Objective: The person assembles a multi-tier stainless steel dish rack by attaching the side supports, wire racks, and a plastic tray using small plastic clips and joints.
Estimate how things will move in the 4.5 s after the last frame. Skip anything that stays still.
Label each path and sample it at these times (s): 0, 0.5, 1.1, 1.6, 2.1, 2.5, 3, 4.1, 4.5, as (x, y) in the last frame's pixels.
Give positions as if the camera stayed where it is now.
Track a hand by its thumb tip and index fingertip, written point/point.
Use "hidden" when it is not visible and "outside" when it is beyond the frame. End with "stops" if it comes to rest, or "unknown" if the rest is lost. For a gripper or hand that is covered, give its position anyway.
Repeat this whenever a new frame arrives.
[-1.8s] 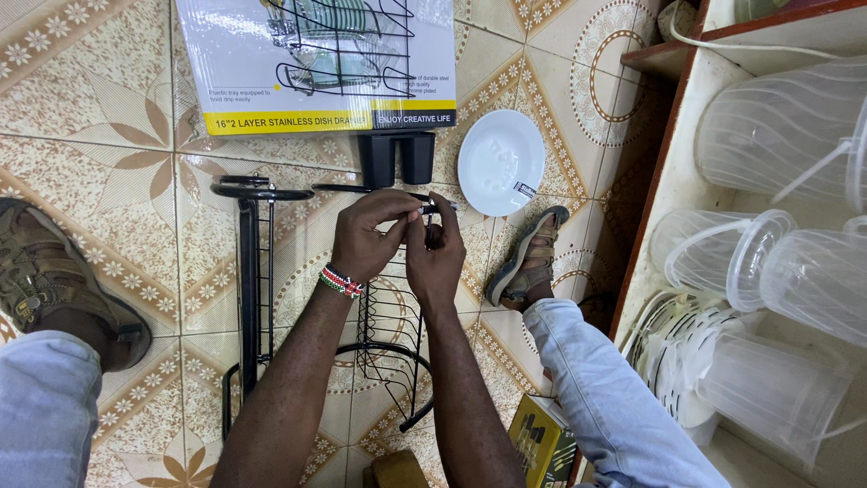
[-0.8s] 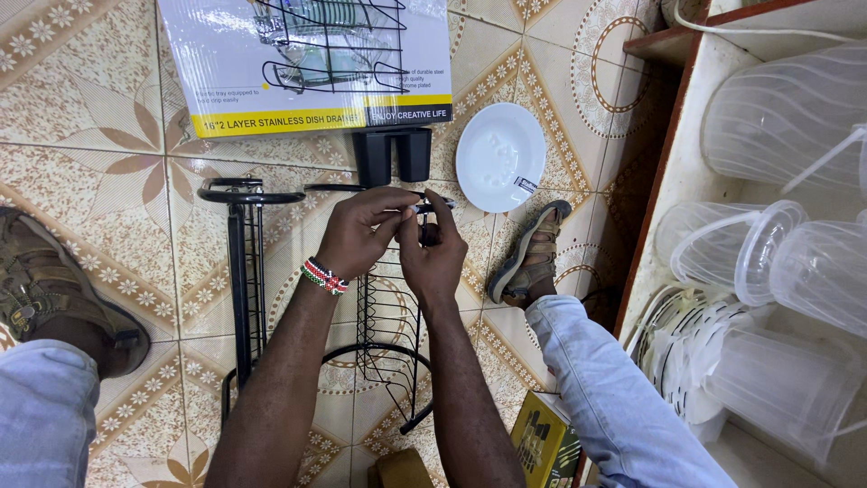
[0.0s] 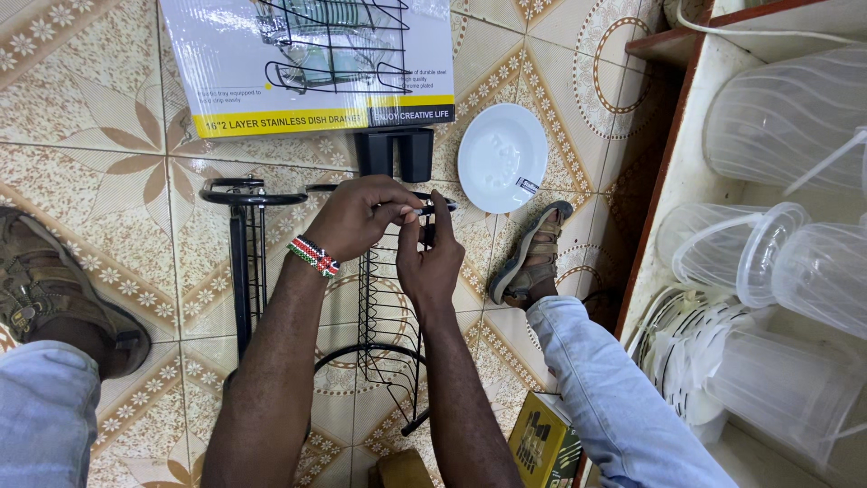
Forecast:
black wire dish rack with tray: (321, 304) (320, 304) (320, 305) (321, 304) (320, 305) (316, 302) (312, 301) (308, 289) (295, 285)
left hand: (408, 209)/(421, 211) (407, 202)/(422, 204) (410, 207)/(426, 206) (405, 206)/(425, 203) (382, 185)/(404, 176) (371, 195)/(407, 189) (421, 159)/(451, 214) (335, 313)/(347, 306) (357, 361)/(365, 380)
right hand: (414, 217)/(431, 193) (410, 214)/(422, 197) (414, 209)/(421, 211) (411, 211)/(417, 209) (407, 217)/(414, 208) (412, 205)/(420, 202) (404, 216)/(416, 203) (503, 188)/(505, 182) (479, 176)/(486, 173)

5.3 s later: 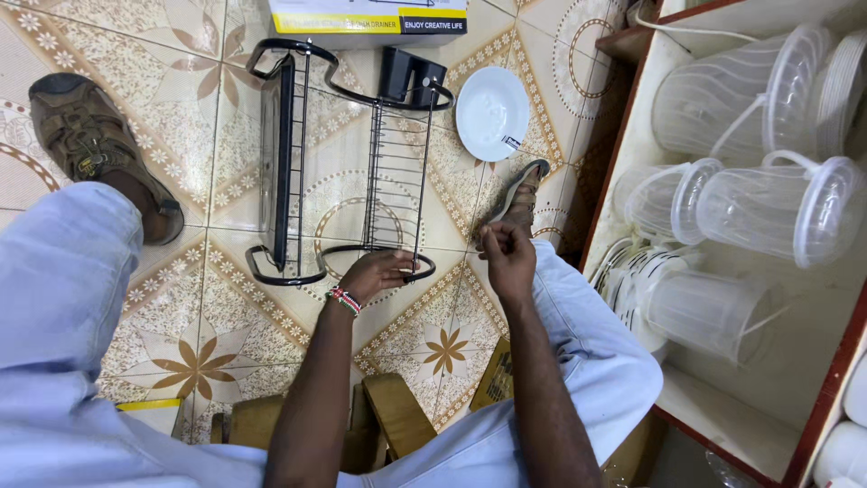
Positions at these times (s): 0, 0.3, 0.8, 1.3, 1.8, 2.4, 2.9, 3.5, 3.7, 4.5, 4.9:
black wire dish rack with tray: (341, 174) (349, 164) (359, 162) (358, 168) (357, 199) (357, 192) (365, 190) stops
left hand: (405, 252)/(415, 254) (427, 243)/(433, 236) (425, 237)/(435, 230) (433, 246)/(442, 242) (427, 250)/(436, 243) (439, 235)/(443, 224) (450, 226)/(457, 239) stops
right hand: (483, 230)/(488, 228) (461, 266)/(465, 265) (437, 266)/(447, 265) (438, 256)/(445, 259) (432, 256)/(438, 259) (431, 257)/(458, 245) (435, 256)/(452, 242) (441, 255)/(451, 243) (440, 256)/(450, 244) (443, 257)/(444, 246) (433, 258)/(454, 243)

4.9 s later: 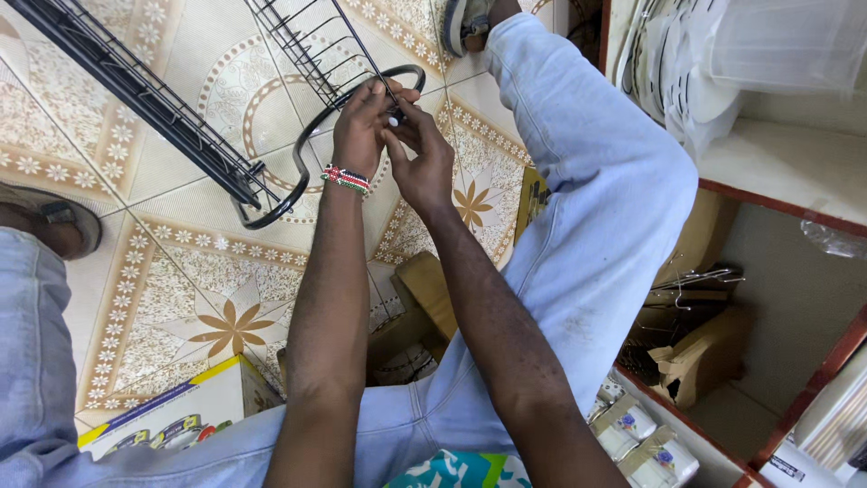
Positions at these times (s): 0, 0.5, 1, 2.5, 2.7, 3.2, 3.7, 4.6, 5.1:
black wire dish rack with tray: (244, 84) (233, 69) (196, 64) (198, 22) (200, 16) (261, 65) (295, 131) (243, 46) (250, 58)
left hand: (382, 84)/(398, 90) (375, 68)/(401, 86) (376, 79)/(395, 68) outside outside outside (171, 238)/(122, 176) (203, 209)/(188, 195) (232, 219)/(220, 219)
right hand: (384, 133)/(401, 100) (388, 111)/(397, 101) (383, 117)/(393, 104) outside outside outside/(311, 5) (410, 29)/(337, 111) (332, 117)/(311, 93) (347, 107)/(327, 87)

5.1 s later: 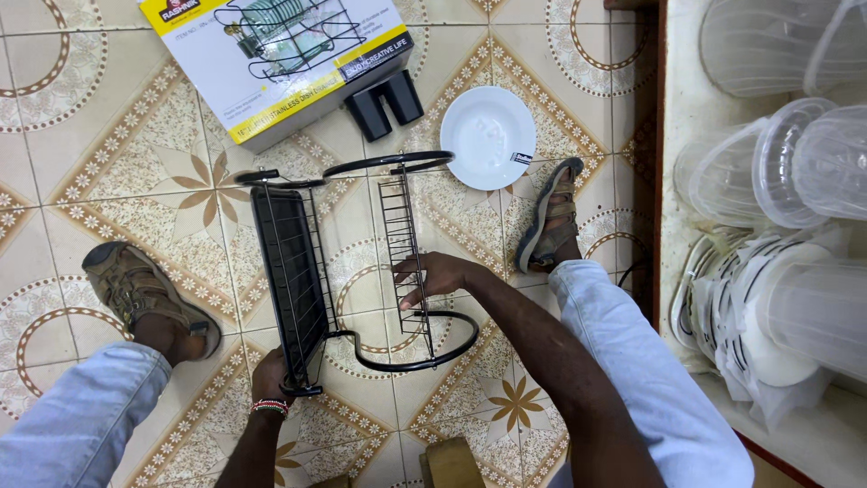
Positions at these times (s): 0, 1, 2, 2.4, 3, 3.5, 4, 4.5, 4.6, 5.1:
small white plastic cap: hidden hidden (400, 336) (381, 354) (355, 308) (290, 178) (279, 180) stops
left hand: (303, 362)/(296, 358) (257, 326)/(259, 331) (394, 349)/(394, 330) (376, 361)/(377, 348) (350, 322)/(344, 305) (290, 215)/(243, 177) (289, 211)/(257, 166) (284, 220)/(268, 167) (280, 223)/(275, 169) (279, 212)/(278, 167)
right hand: (404, 307)/(398, 286) (487, 169)/(499, 163) (404, 347)/(389, 325) (418, 376)/(382, 335) (359, 318)/(359, 300) (293, 184)/(298, 172) (282, 187)/(285, 173) (282, 184)/(283, 172) (283, 180)/(282, 174) (274, 186)/(279, 180)

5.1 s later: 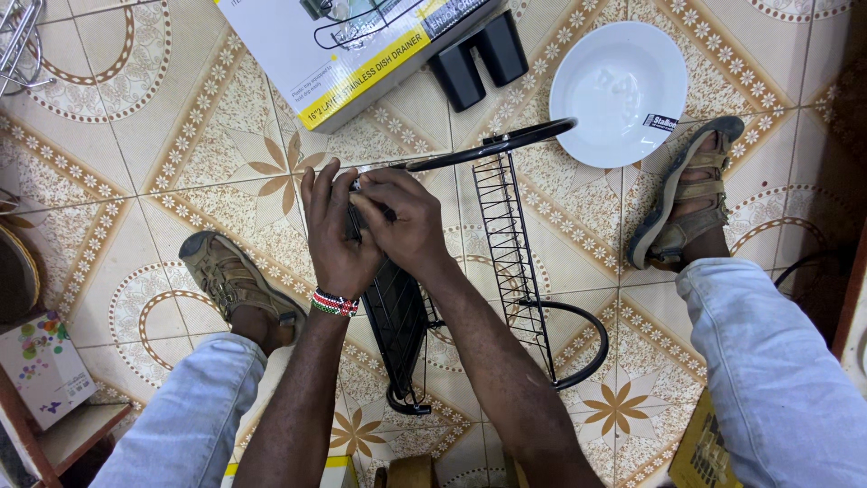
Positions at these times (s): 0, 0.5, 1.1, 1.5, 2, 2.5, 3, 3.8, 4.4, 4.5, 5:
small white plastic cap: hidden hidden hidden hidden hidden hidden hidden hidden hidden (696, 106) (444, 394)
left hand: (360, 221)/(357, 170) (367, 200)/(355, 169) (353, 216)/(335, 168) (383, 211)/(345, 163) (304, 153)/(363, 174) (329, 158)/(362, 178) (312, 164)/(336, 171) (337, 356)/(347, 345) (353, 365)/(365, 354) (377, 367)/(379, 355) (429, 367)/(392, 338)
right hand: (353, 195)/(359, 188) (356, 191)/(356, 188) (357, 187)/(355, 178) (359, 178)/(344, 166) (351, 187)/(343, 192) (349, 195)/(345, 203) (379, 211)/(374, 188) (610, 99)/(617, 87) (654, 95)/(643, 97) (699, 110)/(681, 118) (446, 396)/(451, 383)

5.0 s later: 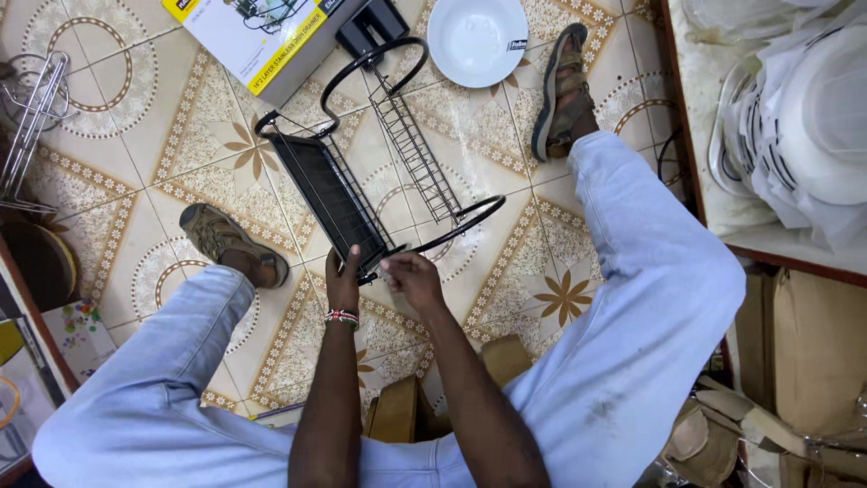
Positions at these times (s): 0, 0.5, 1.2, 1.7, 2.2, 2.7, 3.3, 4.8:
small white plastic cap: (382, 267) (379, 278) (377, 282) (376, 282) (376, 282) (376, 284) (375, 283) hidden
left hand: (362, 240)/(340, 239) (352, 243)/(346, 243) (347, 243)/(348, 251) (354, 242)/(350, 248) (351, 243)/(348, 248) (351, 246)/(348, 252) (356, 244)/(355, 252) (349, 252)/(351, 264)
right hand: (382, 266)/(387, 259) (380, 275)/(378, 271) (378, 279)/(372, 275) (379, 277)/(372, 277) (380, 277)/(381, 280) (378, 279)/(380, 282) (378, 278)/(373, 281) (366, 278)/(368, 283)

